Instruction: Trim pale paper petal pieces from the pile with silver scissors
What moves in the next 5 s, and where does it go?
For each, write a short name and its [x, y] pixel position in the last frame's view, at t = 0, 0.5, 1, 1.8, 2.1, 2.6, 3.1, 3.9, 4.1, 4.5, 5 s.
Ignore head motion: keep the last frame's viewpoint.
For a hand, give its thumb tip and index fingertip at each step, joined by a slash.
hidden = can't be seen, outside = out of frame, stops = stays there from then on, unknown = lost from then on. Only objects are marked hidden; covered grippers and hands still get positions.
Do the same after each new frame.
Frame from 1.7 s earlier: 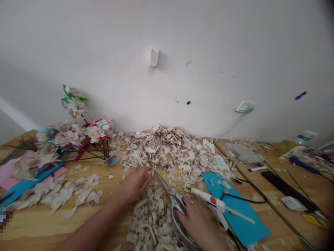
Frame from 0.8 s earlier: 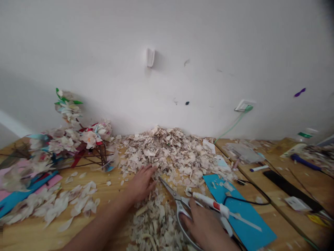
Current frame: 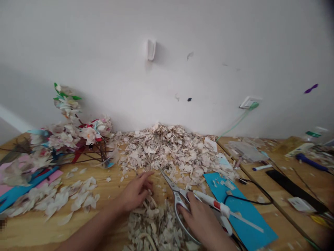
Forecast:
silver scissors: [176, 190] [168, 196] [168, 191] [171, 191] [172, 192] [176, 195] [178, 196] [185, 199] [184, 201] [185, 200] [178, 210]
pale paper petal piece: hidden hidden hidden hidden hidden hidden hidden hidden [147, 165] [158, 223] [157, 242]
left hand: [143, 191]/[154, 172] [118, 173]/[114, 157] [137, 181]/[143, 168] [143, 191]/[148, 177] [145, 186]/[148, 172] [150, 186]/[154, 174] [145, 225]/[156, 208] [155, 170]/[158, 158] [156, 177]/[150, 161] [156, 221]/[148, 195] [154, 242]/[142, 210]
right hand: [182, 204]/[185, 202] [176, 209]/[178, 206] [174, 204]/[178, 200] [179, 206]/[181, 200] [180, 208]/[183, 204] [184, 212]/[187, 206] [187, 214]/[189, 210] [193, 219]/[195, 214] [187, 221]/[187, 217] [166, 230]/[176, 211] [162, 247]/[169, 227]

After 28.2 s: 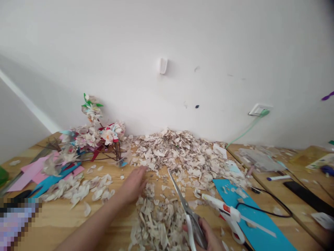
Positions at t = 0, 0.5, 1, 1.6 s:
left hand: [147, 182]/[149, 171] [145, 202]/[151, 191] [148, 187]/[151, 176] [148, 179]/[147, 178]

